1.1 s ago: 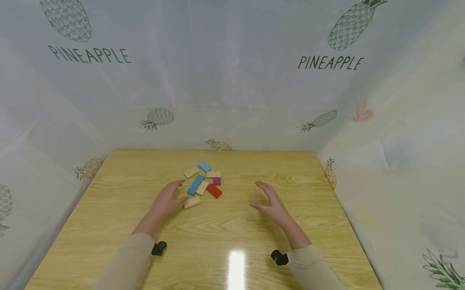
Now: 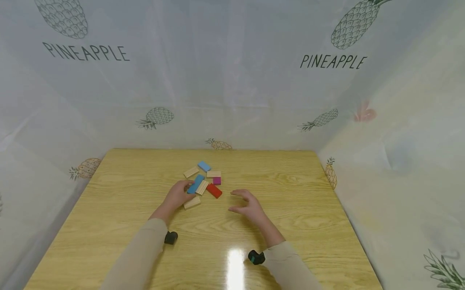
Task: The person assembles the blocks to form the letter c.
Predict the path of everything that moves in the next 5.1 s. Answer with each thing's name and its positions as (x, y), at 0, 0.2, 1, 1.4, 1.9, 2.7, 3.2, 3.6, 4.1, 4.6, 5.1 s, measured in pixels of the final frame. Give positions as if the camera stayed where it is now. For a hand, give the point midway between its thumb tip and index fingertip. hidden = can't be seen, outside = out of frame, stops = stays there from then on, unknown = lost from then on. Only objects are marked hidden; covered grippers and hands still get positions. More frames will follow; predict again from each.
long blue block: (195, 184) (196, 184) (196, 183) (194, 184) (201, 185) (223, 197) (233, 200) (232, 203) stops
left hand: (194, 191) (195, 190) (191, 190) (190, 190) (198, 192) (220, 205) (231, 209) (231, 211) stops
right hand: (231, 203) (229, 203) (230, 206) (230, 207) (233, 205) (239, 205) (241, 206) (238, 205) (234, 205) (233, 208) (232, 208)

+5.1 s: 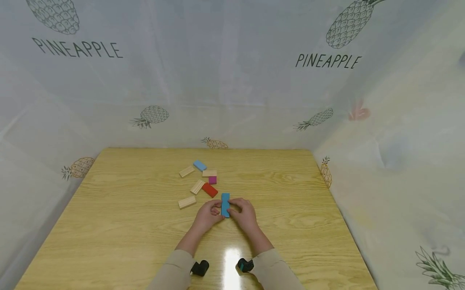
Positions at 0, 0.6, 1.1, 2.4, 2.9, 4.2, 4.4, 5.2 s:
plain wooden block: (187, 202) (187, 202) (187, 202) (187, 202) (186, 203) (188, 203) (191, 202) (212, 201)
left hand: (224, 212) (224, 211) (223, 208) (177, 207) (169, 209) (169, 210) (173, 208) (193, 204)
right hand: (228, 207) (228, 209) (231, 203) (193, 203) (182, 207) (182, 208) (185, 206) (206, 203)

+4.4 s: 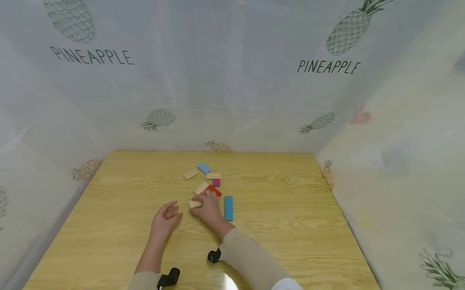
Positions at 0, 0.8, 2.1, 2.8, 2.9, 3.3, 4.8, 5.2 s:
long blue block: (228, 208) (228, 208) (228, 208) (230, 207) (231, 207) (231, 207) (232, 200) (232, 199)
plain wooden block: (195, 204) (216, 202) (243, 212) (245, 214) (245, 215) (243, 220) (241, 218) (240, 217)
left hand: (177, 209) (197, 205) (226, 205) (229, 209) (229, 209) (229, 210) (231, 202) (231, 202)
right hand: (190, 207) (210, 205) (237, 215) (239, 217) (238, 218) stops

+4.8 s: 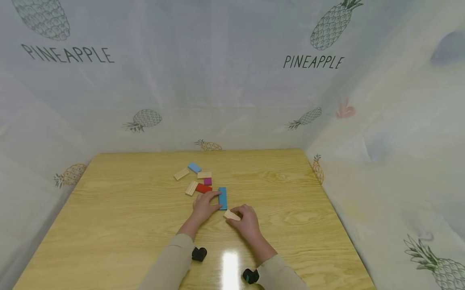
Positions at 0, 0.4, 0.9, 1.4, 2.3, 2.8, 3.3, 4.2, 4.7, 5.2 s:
plain wooden block: (192, 188) (192, 188) (192, 188) (192, 188) (192, 188) (192, 188) (192, 188) (189, 190) (192, 188) (205, 185)
left hand: (222, 201) (222, 201) (222, 201) (222, 200) (197, 199) (183, 198) (173, 199) (167, 201) (173, 200) (184, 196)
right hand: (229, 219) (228, 218) (227, 218) (228, 217) (216, 196) (201, 194) (193, 194) (187, 195) (189, 192) (202, 187)

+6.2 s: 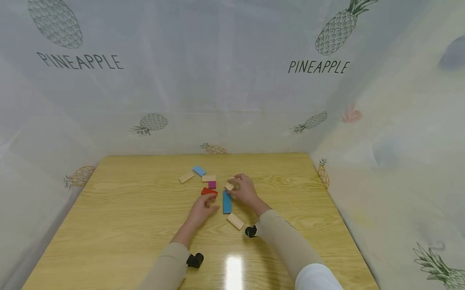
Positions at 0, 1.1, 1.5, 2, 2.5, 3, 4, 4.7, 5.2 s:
right hand: (228, 188) (231, 185) (232, 185) (236, 184) stops

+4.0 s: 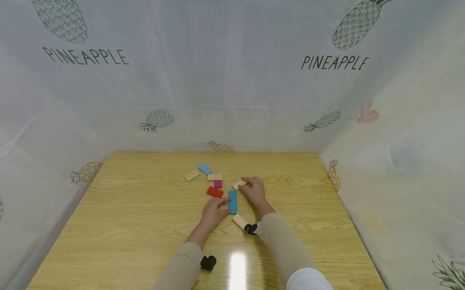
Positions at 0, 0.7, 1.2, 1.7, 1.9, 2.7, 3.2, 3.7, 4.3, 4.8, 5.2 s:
red block: (215, 192) (215, 192) (215, 192) (215, 192) (215, 192) (215, 192) (213, 193) (213, 193) (223, 187) (235, 185) (244, 185)
left hand: (232, 207) (232, 207) (232, 207) (231, 206) (227, 204) (206, 204) (199, 207) (198, 207) (207, 203) (217, 202) (225, 201)
right hand: (241, 184) (241, 184) (242, 184) (240, 180) (233, 178) (214, 193) (211, 198) (211, 197) (221, 191) (233, 188) (243, 188)

